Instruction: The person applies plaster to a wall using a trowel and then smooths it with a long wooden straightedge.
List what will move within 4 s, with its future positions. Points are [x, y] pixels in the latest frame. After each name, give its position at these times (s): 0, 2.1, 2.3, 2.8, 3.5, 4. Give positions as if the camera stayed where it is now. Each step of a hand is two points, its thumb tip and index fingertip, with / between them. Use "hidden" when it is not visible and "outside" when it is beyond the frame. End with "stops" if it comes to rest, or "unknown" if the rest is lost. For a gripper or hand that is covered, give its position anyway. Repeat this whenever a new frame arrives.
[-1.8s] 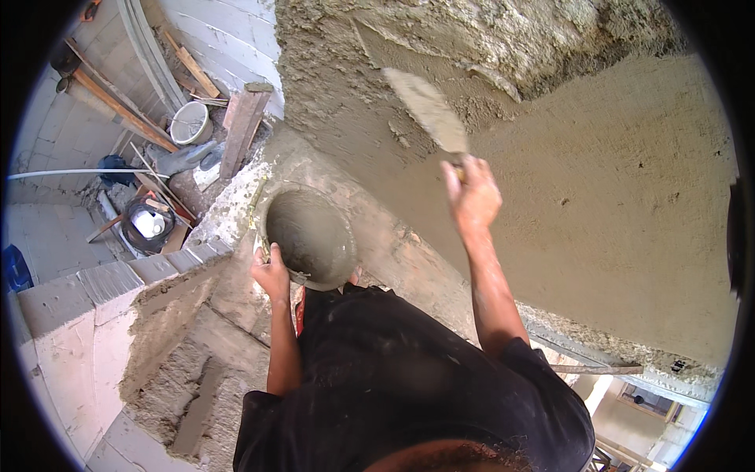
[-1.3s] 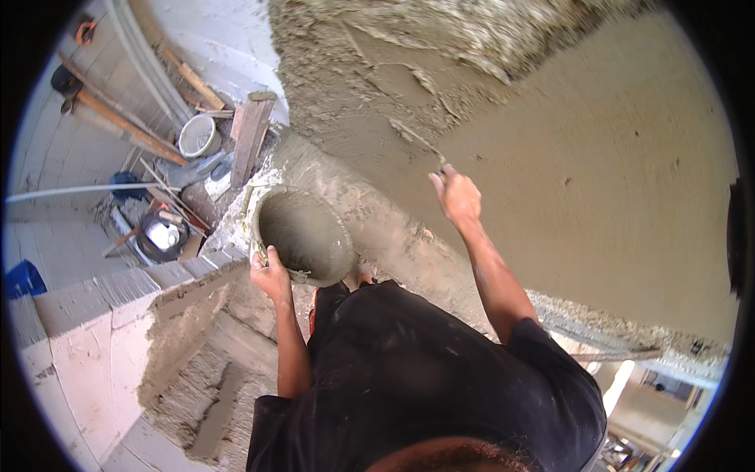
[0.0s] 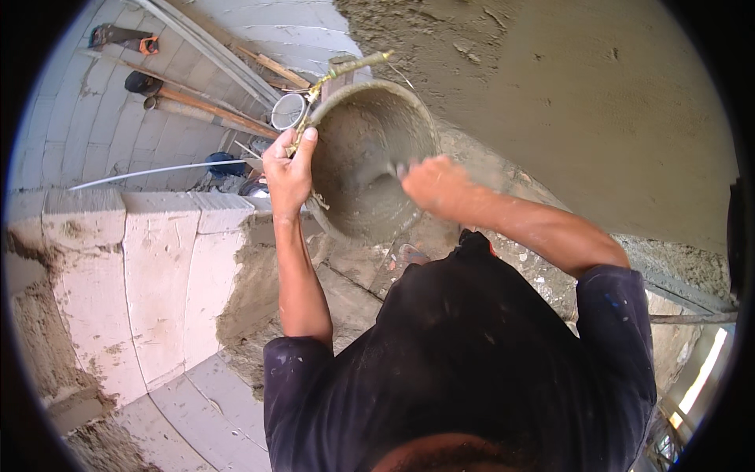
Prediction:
mortar-coated bucket with yellowish handle: [368, 163] [336, 233] [336, 231] [355, 181] [367, 159] [355, 207]
pointed trowel with wooden handle: [387, 172] [431, 80] [454, 36] [433, 50] [450, 34] [532, 4]
left hand: [315, 127]/[314, 144] [300, 249]/[307, 254] [302, 249]/[309, 253] [314, 203]/[324, 209] [322, 167]/[331, 179] [312, 208]/[319, 215]
right hand: [417, 180]/[409, 165] [456, 86]/[458, 93] [468, 41]/[473, 47] [442, 72]/[452, 66] [460, 56]/[469, 59] [547, 30]/[557, 35]

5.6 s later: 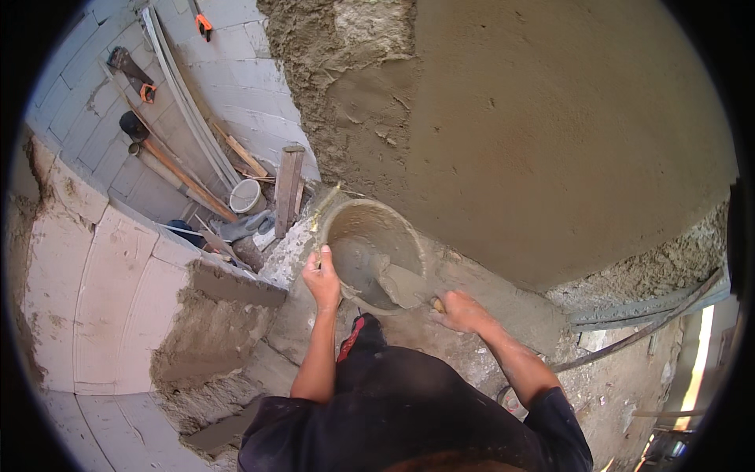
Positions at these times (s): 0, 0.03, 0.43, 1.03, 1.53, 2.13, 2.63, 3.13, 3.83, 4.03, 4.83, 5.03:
mortar-coated bucket with yellowish handle: [372, 255] [368, 253] [292, 256] [303, 226] [322, 223] [405, 243] [487, 365] [475, 429] [488, 434] [488, 434] [488, 434] hidden
pointed trowel with wooden handle: [413, 291] [411, 287] [296, 218] [346, 101] [449, 103] [403, 265] [486, 377] [479, 430] [486, 440] [486, 440] hidden hidden
long wooden straightedge: [637, 337] [637, 337] [637, 337] [637, 337] [637, 337] [637, 337] [637, 337] [637, 337] [637, 337] [637, 337] [669, 316] [675, 283]
left hand: [325, 248]/[328, 258] [319, 249]/[323, 258] [255, 256]/[258, 265] [267, 221]/[270, 234] [287, 214]/[286, 222] [383, 209]/[382, 216] [496, 339]/[490, 339] [467, 413]/[468, 400] [456, 335]/[442, 324] [469, 335]/[450, 325] [536, 363]/[519, 355] [576, 370]/[569, 340]
right hand: [434, 313]/[434, 296] [433, 308]/[435, 291] [339, 209]/[332, 202] [347, 129]/[359, 123] [445, 119]/[454, 124] [419, 278]/[423, 278] [501, 389]/[494, 389] [473, 442]/[473, 439] [452, 404]/[439, 393] [518, 394]/[512, 393] [632, 333]/[632, 333] [634, 323]/[637, 314]

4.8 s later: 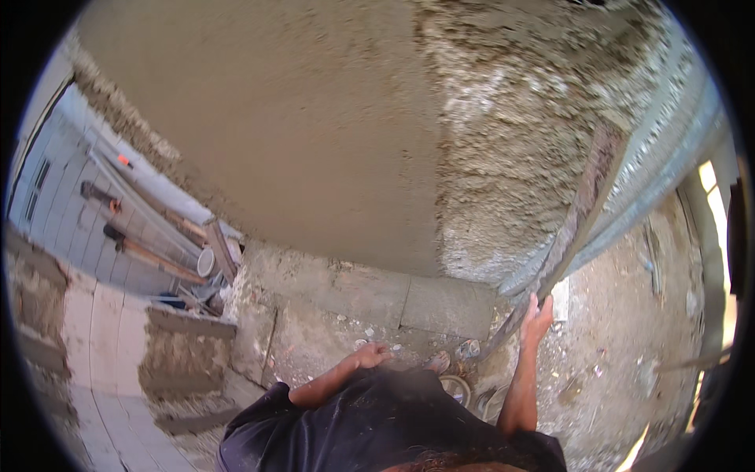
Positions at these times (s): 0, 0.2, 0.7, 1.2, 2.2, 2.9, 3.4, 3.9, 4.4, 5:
long wooden straightedge: [560, 254] [458, 203] [285, 199] [236, 152] [230, 111] [260, 181] [270, 117] [294, 171] [297, 165] [290, 138]
left hand: [394, 354]/[387, 348] [431, 359]/[422, 324] [344, 280]/[323, 269] [243, 158]/[230, 172] [182, 114]/[163, 129] [227, 177]/[211, 184] [185, 142]/[168, 150] [239, 188]/[224, 191] [243, 184]/[227, 188] [221, 176]/[208, 178]
right hand: [532, 294]/[539, 292] [464, 288]/[477, 273] [306, 262]/[309, 227] [377, 248]/[379, 217] [296, 134]/[273, 118] [342, 202]/[326, 191] [299, 179]/[283, 166] [345, 211]/[329, 201] [351, 204]/[334, 197] [324, 194]/[305, 189]

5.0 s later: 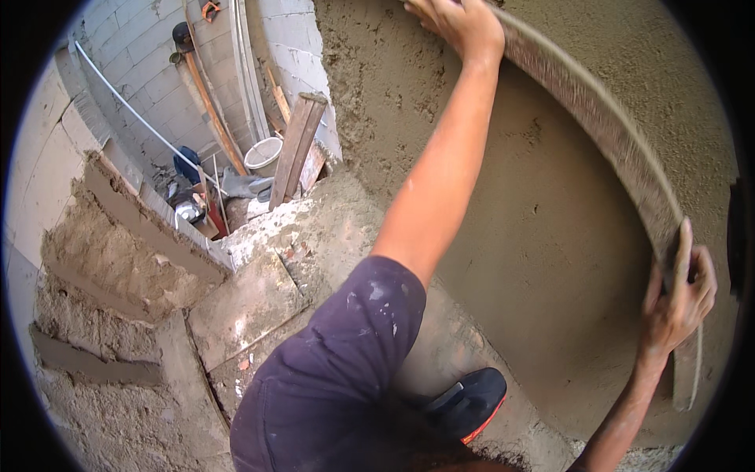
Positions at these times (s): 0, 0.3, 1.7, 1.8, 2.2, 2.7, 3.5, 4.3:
long wooden straightedge: [572, 88] [515, 211] [647, 10] [650, 26] [560, 226] [587, 157] [485, 292] [556, 110]
left hand: outside [455, 145]/[424, 123] unknown
right hand: [669, 261]/[687, 226] [605, 322]/[614, 303] unknown

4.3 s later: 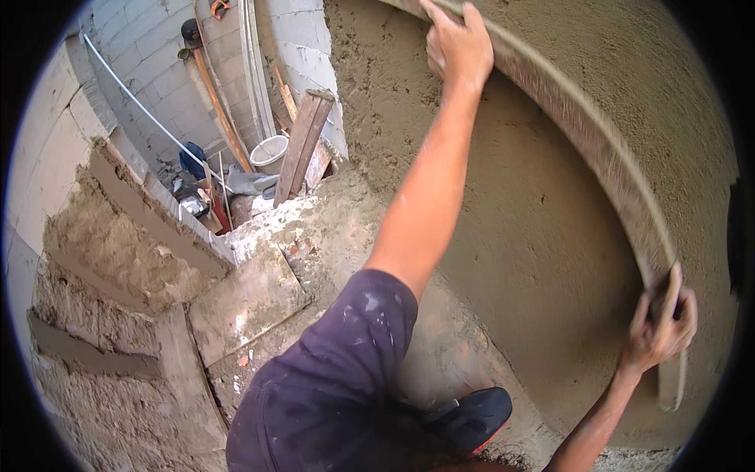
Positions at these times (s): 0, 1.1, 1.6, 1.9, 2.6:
long wooden straightedge: [560, 100] [482, 279] [565, 120] hidden [598, 149]
left hand: [475, 11]/[418, 5] [435, 227]/[415, 221] [475, 38]/[425, 31] unknown
right hand: [654, 294]/[677, 267] [555, 359]/[558, 343] [660, 334]/[686, 298] unknown

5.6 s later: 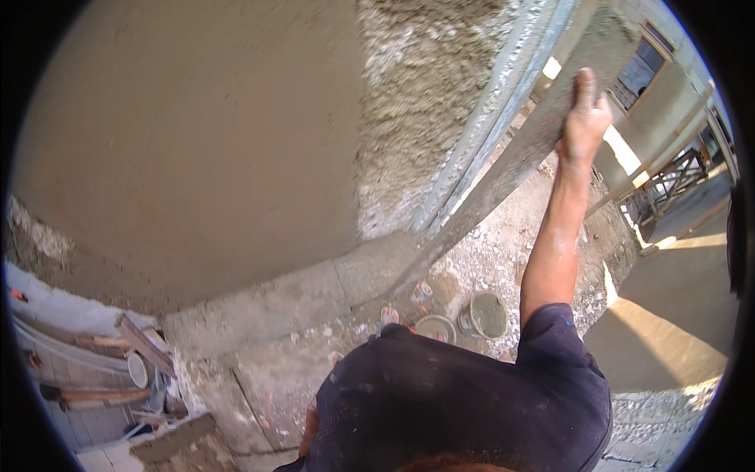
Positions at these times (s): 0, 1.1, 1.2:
long wooden straightedge: [525, 151] [430, 232] [430, 232]
left hand: [348, 344]/[351, 352] [301, 338]/[300, 348] [301, 340]/[296, 349]
right hand: [584, 74]/[578, 76] [405, 380]/[392, 387] [408, 382]/[394, 388]

